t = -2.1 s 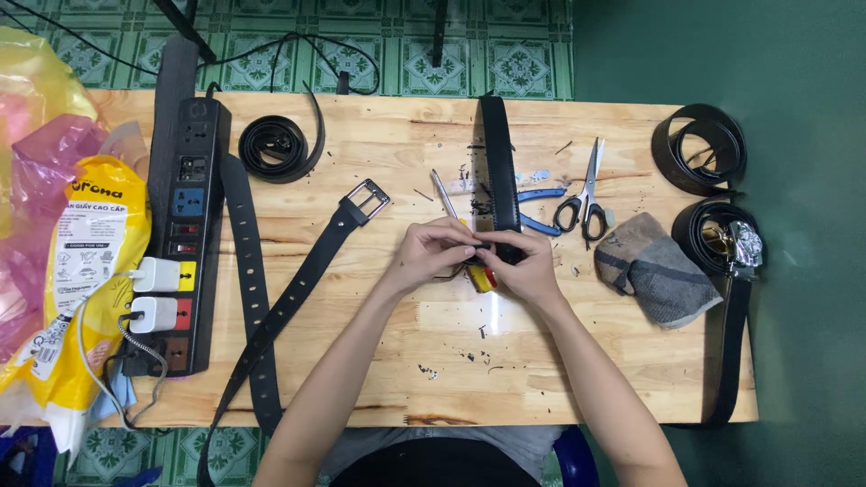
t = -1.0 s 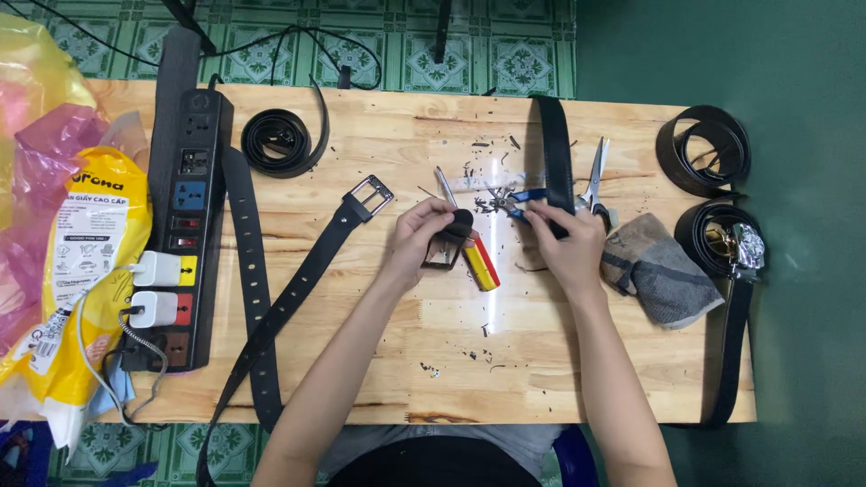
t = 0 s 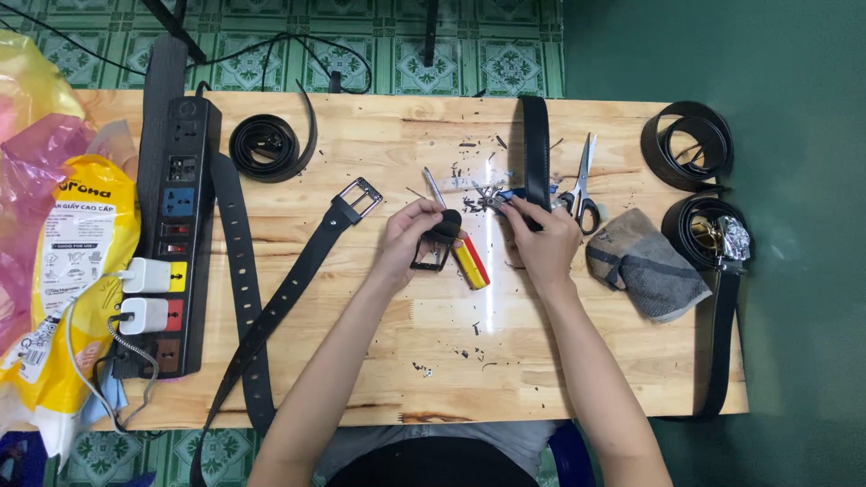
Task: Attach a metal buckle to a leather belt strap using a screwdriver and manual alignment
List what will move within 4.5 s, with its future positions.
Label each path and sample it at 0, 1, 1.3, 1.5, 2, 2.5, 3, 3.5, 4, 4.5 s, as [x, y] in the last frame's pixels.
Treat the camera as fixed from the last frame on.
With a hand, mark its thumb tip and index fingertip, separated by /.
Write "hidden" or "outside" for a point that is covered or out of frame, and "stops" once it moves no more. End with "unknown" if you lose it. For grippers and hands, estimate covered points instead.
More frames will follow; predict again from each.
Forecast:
black leather belt strap: [536, 156] [511, 163] [507, 163] [469, 172] [401, 184] [395, 184] [405, 185] [417, 185] [408, 182] [402, 182]
metal pin buckle: [432, 253] [438, 256] [435, 257] [429, 266] [406, 257] [422, 260] [425, 269] [430, 273] [456, 248] [468, 211]
short folded black leather piece: [448, 225] [460, 236] [456, 233] [449, 244] [419, 238] [436, 236] [441, 248] [450, 256] [483, 235] [503, 225]
left hand: [444, 216]/[449, 211] [468, 237]/[463, 224] [457, 231]/[458, 216] [449, 237]/[464, 213] [420, 212]/[425, 180] [436, 217]/[426, 173] [451, 236]/[438, 177] [459, 247]/[454, 185] [459, 252]/[450, 186] [463, 253]/[445, 178]
right hand: [507, 208]/[515, 196] [495, 223]/[493, 200] [507, 212]/[511, 178] [488, 242]/[477, 214] [469, 269]/[460, 222] [474, 249]/[468, 238] [496, 236]/[487, 220] [465, 246]/[458, 242] [501, 231]/[499, 230] [522, 226]/[523, 234]

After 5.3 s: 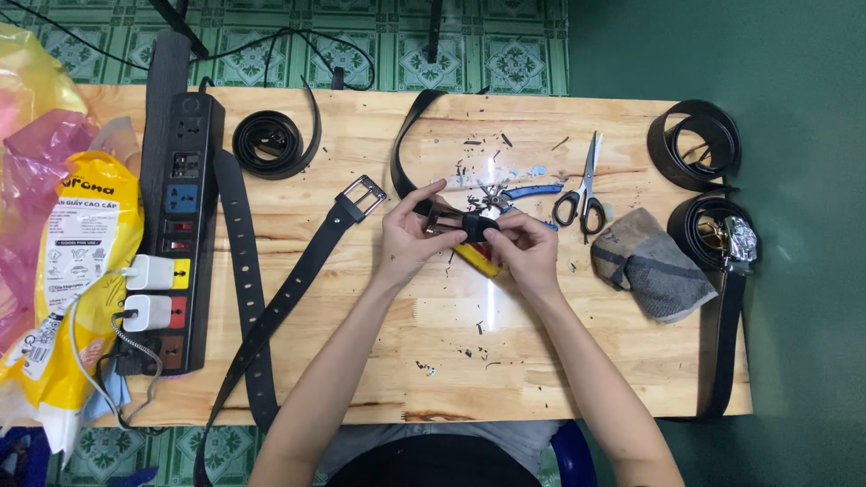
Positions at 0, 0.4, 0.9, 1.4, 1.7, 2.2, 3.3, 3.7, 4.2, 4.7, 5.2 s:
metal pin buckle: [444, 219] [436, 220] [425, 220] [421, 216] [420, 215] [425, 216] [437, 229] [459, 226] [467, 230] [464, 220] [462, 221]
short folded black leather piece: [478, 227] [471, 228] [461, 234] [455, 228] [454, 228] [457, 230] [464, 237] [490, 226] [480, 234] [472, 226] [467, 227]
small black belt keeper loop: hidden hidden [473, 230] [498, 217] [554, 218] hidden [532, 206] stops
left hand: [465, 237]/[442, 180] [463, 238]/[439, 181] [463, 235]/[436, 178] [459, 231]/[428, 175] [457, 229]/[427, 173] [446, 226]/[428, 174] [445, 220]/[445, 175] [454, 224]/[442, 175] [463, 230]/[437, 172] [457, 224]/[433, 172] [457, 225]/[431, 169]
right hand: [487, 233]/[492, 229] [478, 241]/[492, 223] [462, 255]/[475, 232] [494, 231]/[503, 215] [542, 205]/[537, 198] [520, 216]/[517, 208] [478, 240]/[475, 237] [506, 232]/[504, 229] [497, 242]/[499, 245] [493, 232]/[493, 231] [488, 237]/[483, 236]

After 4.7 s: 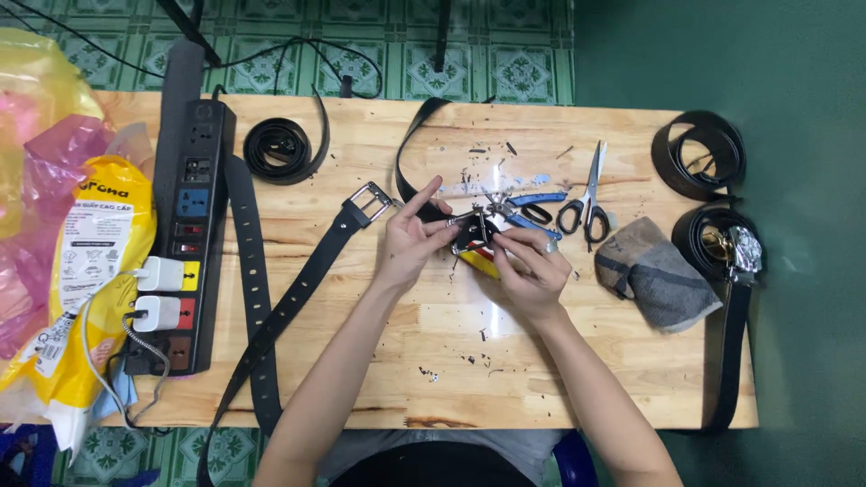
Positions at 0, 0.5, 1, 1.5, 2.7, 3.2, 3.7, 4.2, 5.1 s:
short folded black leather piece: [476, 233] [470, 234] [510, 220] [495, 230] [545, 209] [574, 200] [575, 211] [569, 213] [554, 223]
right hand: [497, 239]/[497, 238] [492, 244]/[487, 243] [537, 226]/[538, 209] [522, 230]/[509, 229] [526, 219]/[569, 199] [573, 207]/[589, 195] [598, 212]/[599, 206] [580, 206]/[573, 205] [539, 213]/[545, 213]

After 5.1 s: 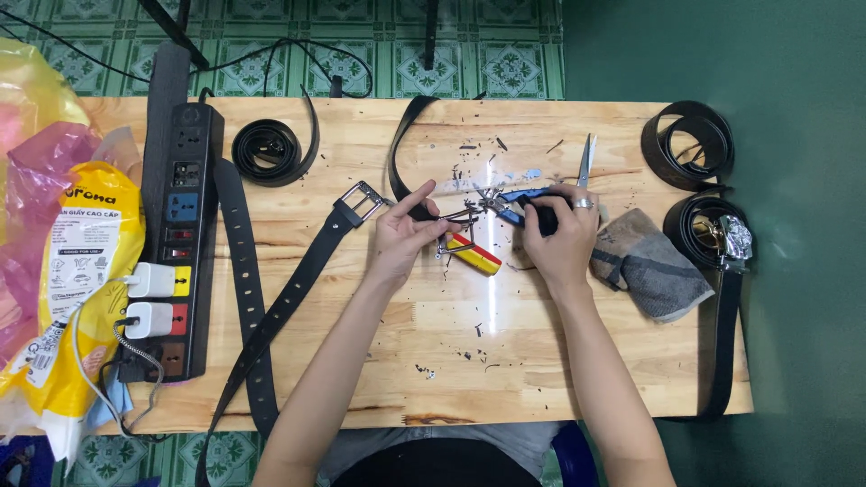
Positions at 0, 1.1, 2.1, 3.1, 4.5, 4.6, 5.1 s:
metal pin buckle: [456, 230] [456, 230] [462, 238] [470, 233] [469, 240] stops
left hand: [448, 225]/[432, 183] [445, 225]/[432, 183] [454, 231]/[439, 186] [457, 235]/[439, 184] [455, 235]/[443, 188] [455, 237]/[443, 188] [458, 243]/[446, 191]
right hand: [529, 206]/[535, 206] [541, 196]/[544, 195] [475, 241]/[481, 214] [508, 217]/[522, 199] [512, 228]/[522, 224] [513, 228]/[522, 223] [488, 242]/[502, 235]

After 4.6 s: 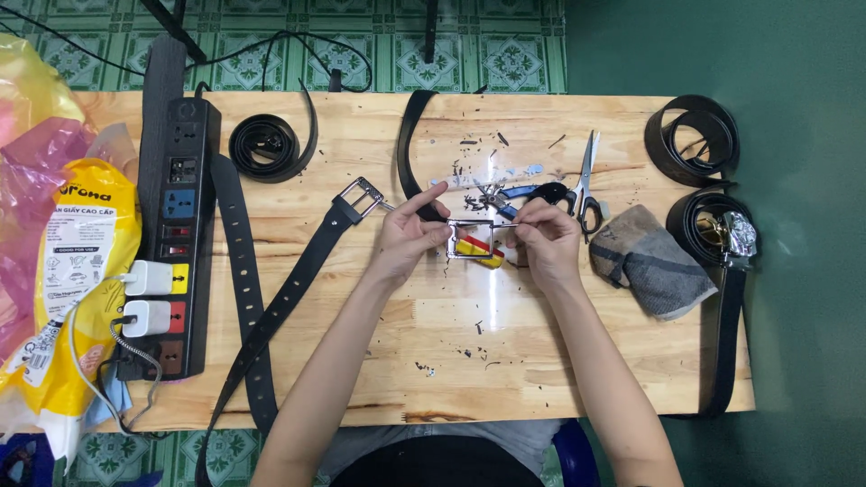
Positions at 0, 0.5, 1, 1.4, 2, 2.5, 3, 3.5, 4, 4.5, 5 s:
right hand: [515, 225]/[524, 221] [490, 240]/[504, 233] [478, 245]/[486, 240] [475, 237]/[471, 235] [481, 229]/[478, 222] [484, 231]/[477, 222] [485, 232]/[474, 226] [484, 238]/[474, 230] [484, 235]/[473, 233] [489, 236]/[482, 226] [492, 241]/[493, 210]

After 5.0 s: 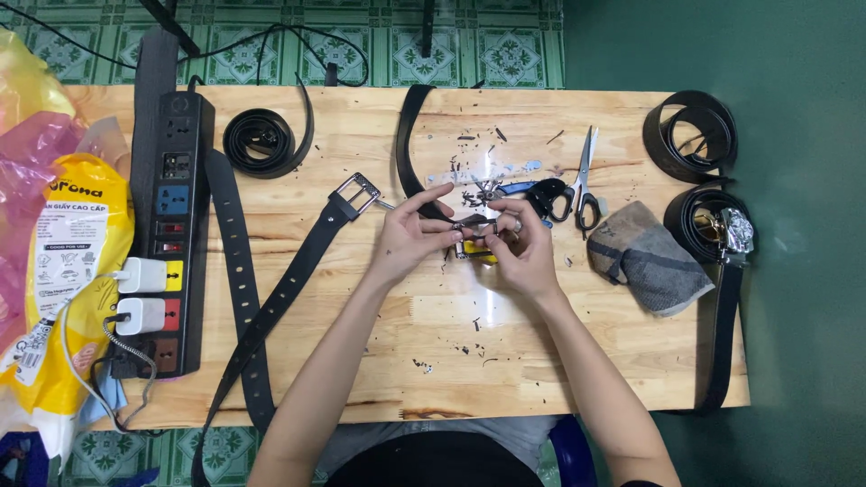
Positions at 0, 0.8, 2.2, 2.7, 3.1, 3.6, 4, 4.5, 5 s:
black leather belt strap: [405, 169] [401, 168] [404, 170] [398, 169] [399, 169] [393, 171] [398, 171] [394, 173] [385, 172]
metal pin buckle: [475, 239] [475, 237] [472, 236] [473, 236] [472, 234] [494, 212] [505, 199] [490, 209] [487, 211]
left hand: [466, 240]/[451, 183] [467, 240]/[450, 182] [463, 242]/[449, 183] [458, 236]/[438, 180] [459, 236]/[439, 179] [425, 211]/[422, 167] [428, 212]/[412, 162] [452, 223]/[392, 145] [442, 219]/[388, 156]
right hand: [490, 237]/[492, 206] [481, 239]/[491, 198] [472, 262]/[488, 208] [485, 226]/[483, 225] [487, 227]/[475, 230] [518, 210]/[506, 208] [531, 199]/[520, 197] [511, 209]/[499, 205] [512, 212]/[500, 208]

